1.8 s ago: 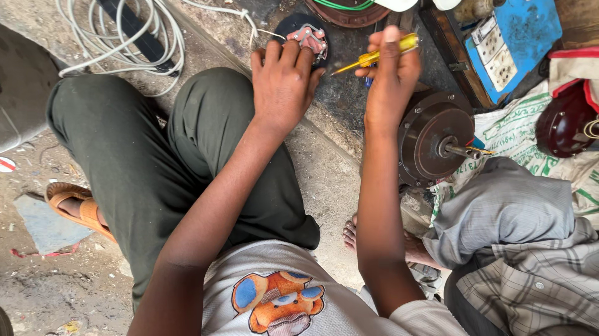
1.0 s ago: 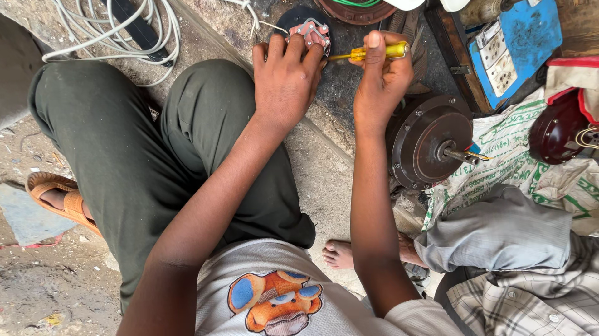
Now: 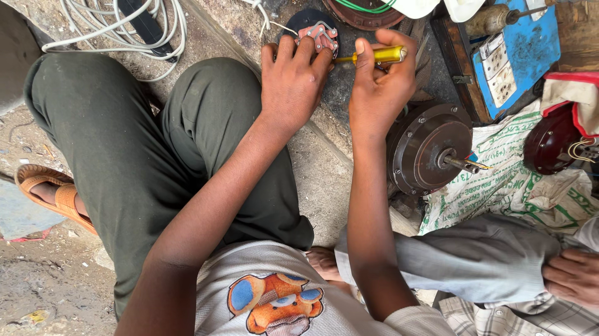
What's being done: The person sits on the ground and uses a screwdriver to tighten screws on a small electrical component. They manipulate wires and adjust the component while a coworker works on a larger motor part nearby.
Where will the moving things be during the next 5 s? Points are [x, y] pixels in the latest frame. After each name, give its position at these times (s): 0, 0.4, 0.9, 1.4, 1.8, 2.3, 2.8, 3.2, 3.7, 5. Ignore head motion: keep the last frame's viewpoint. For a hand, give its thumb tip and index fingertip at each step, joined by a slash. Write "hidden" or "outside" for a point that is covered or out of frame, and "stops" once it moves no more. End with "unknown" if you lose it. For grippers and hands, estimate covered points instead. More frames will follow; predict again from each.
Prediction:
yellow-handled screwdriver: [374, 56] [373, 53] [364, 55] [376, 57] [375, 60] [373, 63] [371, 57] [370, 50] [358, 43] [354, 43]
round dark socket plate with pink terminal block: [314, 35] [311, 36] [311, 34] [311, 31] [312, 31] [310, 31] [312, 31] [312, 30] [308, 28] [305, 26]
left hand: [329, 67]/[324, 50] [327, 65]/[322, 50] [327, 65]/[322, 46] [323, 68]/[318, 52] [323, 67]/[318, 52] [323, 68]/[318, 56] [322, 68]/[319, 54] [323, 66]/[319, 50] [320, 61]/[319, 46] [316, 64]/[314, 46]
right hand: [361, 42]/[380, 35] [360, 41]/[390, 28] [347, 52]/[364, 42] [366, 45]/[383, 47] [366, 47]/[380, 48] [367, 54]/[381, 53] [356, 46]/[373, 48] [351, 42]/[374, 35] [349, 35]/[358, 43] [350, 45]/[351, 47]

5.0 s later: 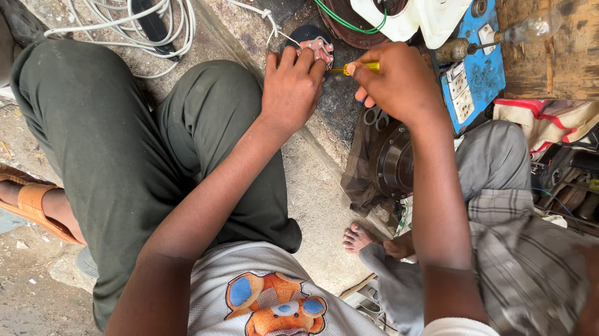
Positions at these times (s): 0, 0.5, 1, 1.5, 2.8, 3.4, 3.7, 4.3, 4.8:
yellow-handled screwdriver: [358, 68] [353, 65] [353, 66] [356, 63] [348, 62] [354, 69] [350, 59] [342, 64] [332, 65]
left hand: [318, 83]/[318, 67] [319, 79]/[318, 67] [321, 83]/[320, 64] [318, 78]/[319, 68] [317, 75]/[321, 60] [315, 74]/[319, 61] [313, 76]/[318, 63] [309, 76]/[318, 59] [308, 75]/[317, 55]
right hand: [355, 69]/[354, 71] [346, 68]/[348, 71] [346, 74]/[346, 70] [351, 64]/[355, 70] [352, 72]/[347, 59] [353, 74]/[364, 81] [352, 70]/[357, 65] [346, 76]/[364, 68] [362, 65]/[357, 62]

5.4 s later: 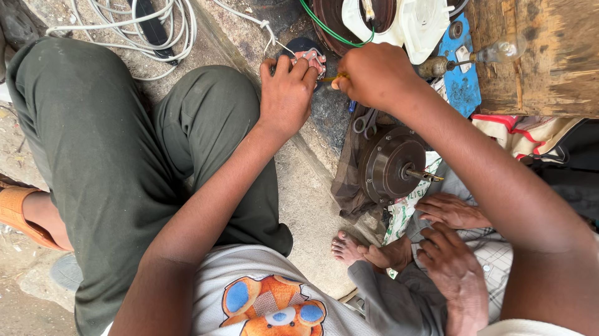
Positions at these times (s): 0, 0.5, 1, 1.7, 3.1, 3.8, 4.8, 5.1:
yellow-handled screwdriver: [337, 78] [331, 78] [330, 79] [328, 80] [344, 92] [379, 98] [333, 57] [330, 50]
round dark socket plate with pink terminal block: [305, 59] [307, 56] [307, 57] [307, 55] [324, 65] [344, 75] [311, 21] [310, 27]
coiled white cable: [136, 26] [136, 26] [136, 26] [136, 26] [136, 26] [136, 26] outside outside
left hand: [306, 86]/[311, 71] [306, 85]/[313, 73] [305, 84]/[312, 71] [307, 85]/[313, 69] [316, 92]/[317, 51] [323, 94]/[306, 47] [278, 27]/[275, 25] [265, 19]/[263, 26]
right hand: [340, 87]/[346, 81] [350, 84]/[356, 78] [336, 75]/[357, 83] [334, 85]/[351, 77] [335, 91]/[329, 87] [357, 95]/[357, 103] [326, 56]/[325, 57] [321, 43]/[319, 51]

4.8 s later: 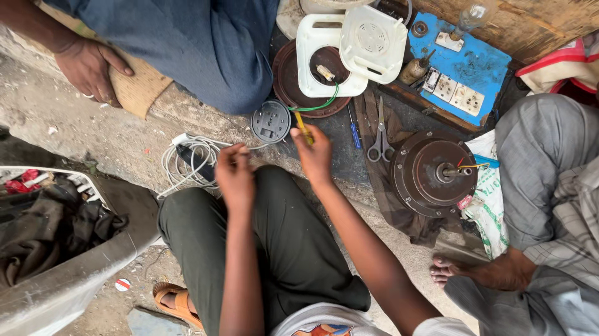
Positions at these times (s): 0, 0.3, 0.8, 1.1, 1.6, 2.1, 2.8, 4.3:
yellow-handled screwdriver: [303, 130] [296, 128] [222, 189] [180, 200] [179, 128] [157, 153] [168, 169] [170, 173]
round dark socket plate with pink terminal block: [271, 121] [272, 126] [185, 159] [65, 164] [35, 168] [36, 160] [106, 162] [74, 144]
coiled white cable: [193, 163] [194, 162] [138, 200] stops
left hand: [245, 146]/[245, 145] [234, 148]/[241, 149] [141, 159]/[188, 132] outside/[49, 125] outside/[46, 122] outside/[34, 116] [44, 175]/[81, 146] [62, 174]/[54, 144]
right hand: [295, 134]/[300, 132] [285, 129]/[290, 133] [226, 182]/[216, 176] [170, 213]/[168, 177] [149, 140]/[155, 124] [129, 163]/[130, 154] [139, 178]/[142, 168] [128, 150]/[137, 134]

